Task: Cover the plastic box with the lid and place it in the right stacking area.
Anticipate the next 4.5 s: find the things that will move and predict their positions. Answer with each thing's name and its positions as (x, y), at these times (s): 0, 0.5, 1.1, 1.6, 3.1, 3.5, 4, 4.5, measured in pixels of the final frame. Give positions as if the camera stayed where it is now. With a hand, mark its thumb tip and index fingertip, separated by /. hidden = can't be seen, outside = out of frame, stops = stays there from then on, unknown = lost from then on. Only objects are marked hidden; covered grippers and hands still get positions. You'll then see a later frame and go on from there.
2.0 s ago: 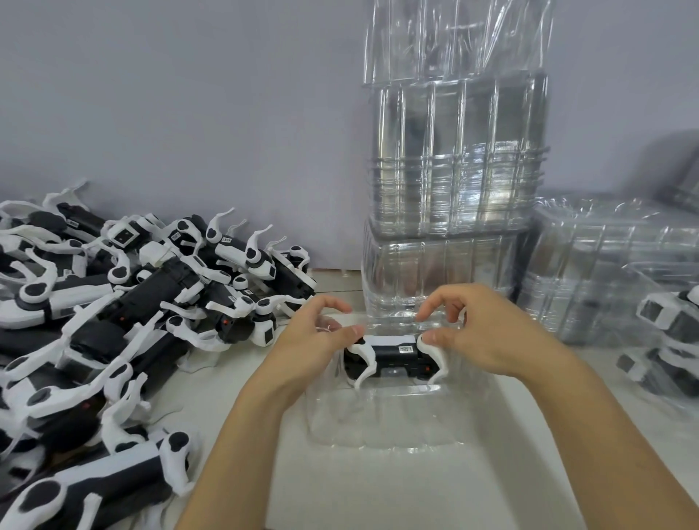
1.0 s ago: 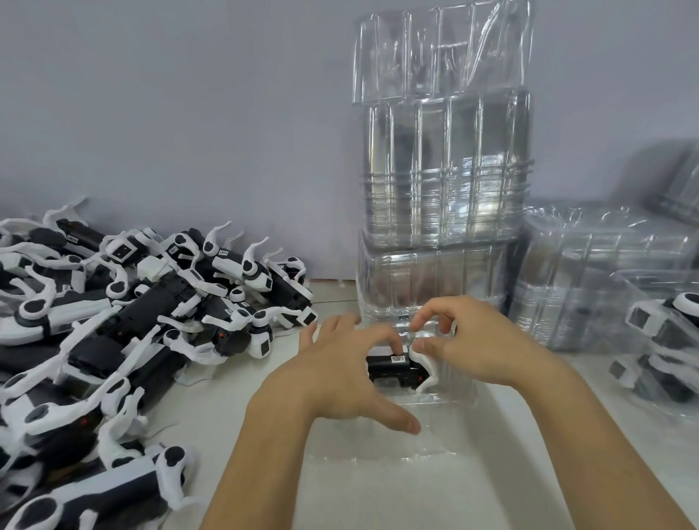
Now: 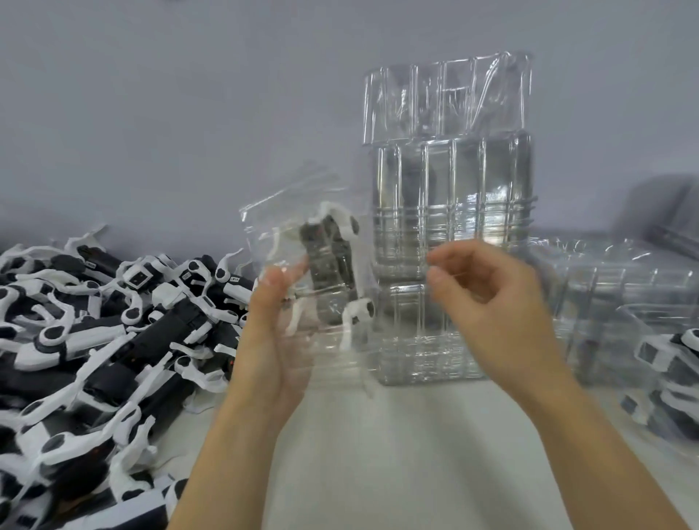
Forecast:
black-and-white robot dog device: (329, 268) (314, 274) (312, 278) (322, 279) (367, 314) (406, 337) (483, 323) (516, 296)
clear plastic box: (311, 279) (296, 285) (293, 289) (306, 290) (400, 313) (422, 359) (487, 362) (528, 337)
left hand: (286, 262)/(322, 260) (260, 273)/(313, 269) (260, 287)/(312, 273) (274, 280)/(320, 273) (397, 358)/(383, 297) (441, 427)/(419, 321) (410, 299)/(396, 316) (411, 281)/(413, 302)
right hand: (427, 272)/(426, 262) (343, 318)/(342, 296) (343, 337)/(343, 316) (352, 333)/(353, 317) (476, 259)/(450, 281) (416, 314)/(437, 281) (525, 309)/(502, 297) (557, 260)/(550, 249)

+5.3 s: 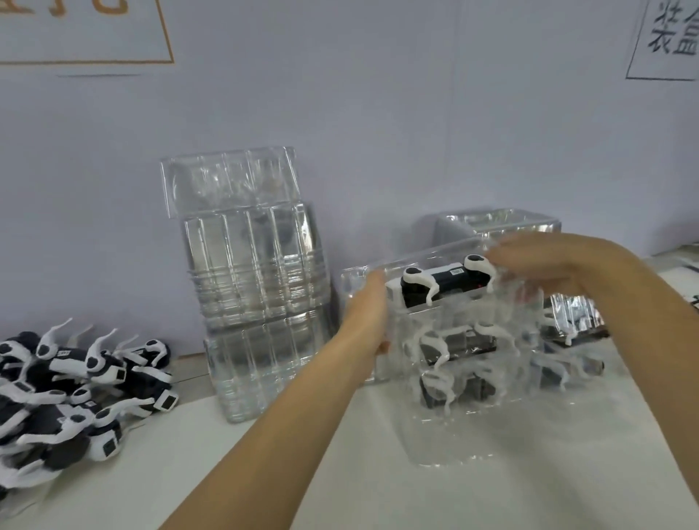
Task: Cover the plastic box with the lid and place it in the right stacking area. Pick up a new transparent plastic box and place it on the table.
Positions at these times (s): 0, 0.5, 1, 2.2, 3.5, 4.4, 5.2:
black-and-white robot dog device: (442, 283) (454, 291) stops
clear plastic box: (442, 306) (459, 307) (460, 299) (295, 311) stops
clear plastic box: (230, 181) (230, 181) (230, 181) (220, 146) (204, 334) (199, 335) (121, 322)
clear plastic box: hidden hidden hidden (226, 149) (206, 336) (201, 338) (248, 303)
left hand: (378, 274)/(393, 296) (389, 277)/(385, 297) (390, 270)/(381, 293) (195, 144)/(160, 148) (196, 325)/(201, 329) (180, 322)/(187, 336) (60, 328)/(88, 327)
right hand: (487, 261)/(488, 270) (499, 257)/(496, 252) (482, 255)/(474, 254) (263, 150)/(284, 98) (211, 322)/(209, 336) (212, 328)/(220, 357) (300, 292)/(281, 314)

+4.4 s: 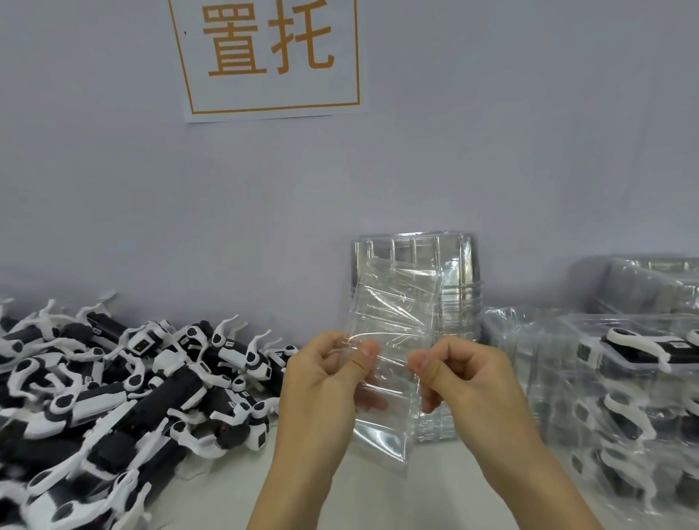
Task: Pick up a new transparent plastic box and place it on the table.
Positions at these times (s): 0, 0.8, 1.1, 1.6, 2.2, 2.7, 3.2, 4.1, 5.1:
clear plastic box: (388, 355) (320, 329) (292, 333) (308, 212) (426, 208) (418, 207) (412, 210) stops
clear plastic box: (393, 358) (429, 330) (465, 321) (522, 306) (563, 313) (496, 339) (407, 438) (352, 406) (367, 464)
left hand: (373, 339)/(376, 354) (276, 326)/(299, 330) (276, 319)/(272, 329) (299, 233)/(294, 222) (413, 196)/(411, 167) (394, 177)/(381, 144) (358, 342)/(367, 332) (310, 395)/(311, 400) (299, 395)/(324, 433)
right hand: (404, 351)/(415, 383) (483, 328)/(471, 348) (542, 327)/(536, 344) (586, 328)/(586, 338) (637, 304)/(619, 321) (547, 313)/(536, 328) (441, 360)/(427, 382) (422, 369)/(388, 374) (402, 422)/(402, 437)

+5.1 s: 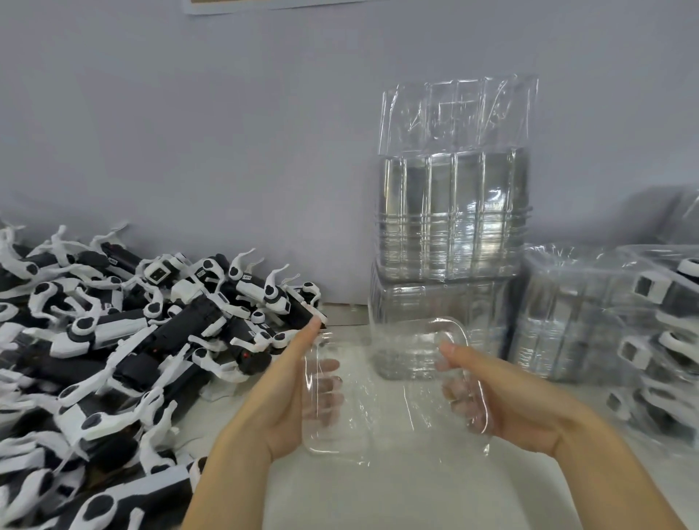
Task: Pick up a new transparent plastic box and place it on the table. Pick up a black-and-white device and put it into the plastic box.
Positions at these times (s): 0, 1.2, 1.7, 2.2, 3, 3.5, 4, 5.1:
clear plastic box: (395, 391) (411, 424) (411, 424) (411, 424) (411, 424) (411, 424) (411, 424) (399, 415)
black-and-white robot dog device: (242, 348) (245, 344) (253, 330) (311, 241) (456, 262) (417, 296) (442, 306) (398, 353)
left hand: (324, 322)/(348, 363) (278, 331)/(252, 315) (251, 311)/(247, 319) (291, 263)/(283, 264) (343, 259)/(349, 249) (369, 272)/(369, 262) (324, 322)/(330, 316) (356, 363)/(360, 345)
right hand: (436, 351)/(430, 369) (452, 357)/(466, 384) (461, 338)/(501, 370) (414, 291)/(400, 297) (430, 290)/(443, 266) (403, 322)/(405, 288) (428, 321)/(443, 331) (398, 364)/(392, 344)

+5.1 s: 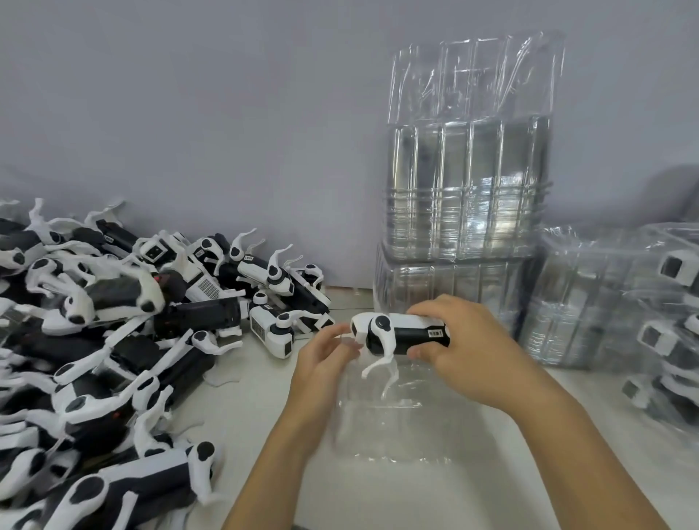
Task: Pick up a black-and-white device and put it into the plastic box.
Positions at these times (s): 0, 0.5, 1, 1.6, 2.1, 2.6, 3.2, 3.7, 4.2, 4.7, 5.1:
black-and-white robot dog device: (406, 333) (396, 355) (392, 356) (394, 361) (394, 364) (394, 368) (395, 372) (392, 372) stops
left hand: (360, 346)/(365, 327) (348, 358)/(361, 332) (350, 336)/(357, 332) (354, 344)/(356, 335) (351, 357)/(355, 338) (342, 367)/(351, 339) (345, 370)/(354, 340) (344, 368)/(353, 340) (353, 370)/(355, 340) (343, 373)/(352, 341) (344, 369)/(353, 339)
right hand: (404, 347)/(399, 326) (397, 364)/(393, 346) (391, 368)/(383, 343) (392, 374)/(377, 346) (391, 375)/(378, 347) (395, 378)/(390, 364) (391, 364)/(384, 339) (336, 365)/(347, 349) (359, 364)/(351, 349) (340, 383)/(351, 349) (348, 398)/(347, 350)

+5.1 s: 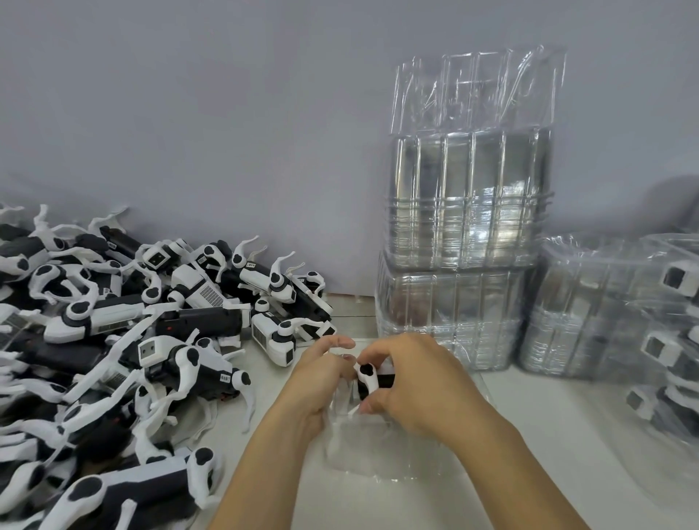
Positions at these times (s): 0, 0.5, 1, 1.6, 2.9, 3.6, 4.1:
black-and-white robot dog device: (391, 385) (404, 384) stops
left hand: (346, 377)/(355, 348) (353, 379)/(360, 349) (355, 351)/(368, 322) (430, 385)/(417, 351) (428, 383)/(412, 355) (429, 387)/(411, 357) (427, 380)/(413, 358)
right hand: (350, 407)/(349, 358) (438, 371)/(446, 355) (428, 374)/(431, 361) (429, 370)/(428, 351) (439, 410)/(435, 365) (437, 387)/(436, 369) (424, 361)/(434, 367)

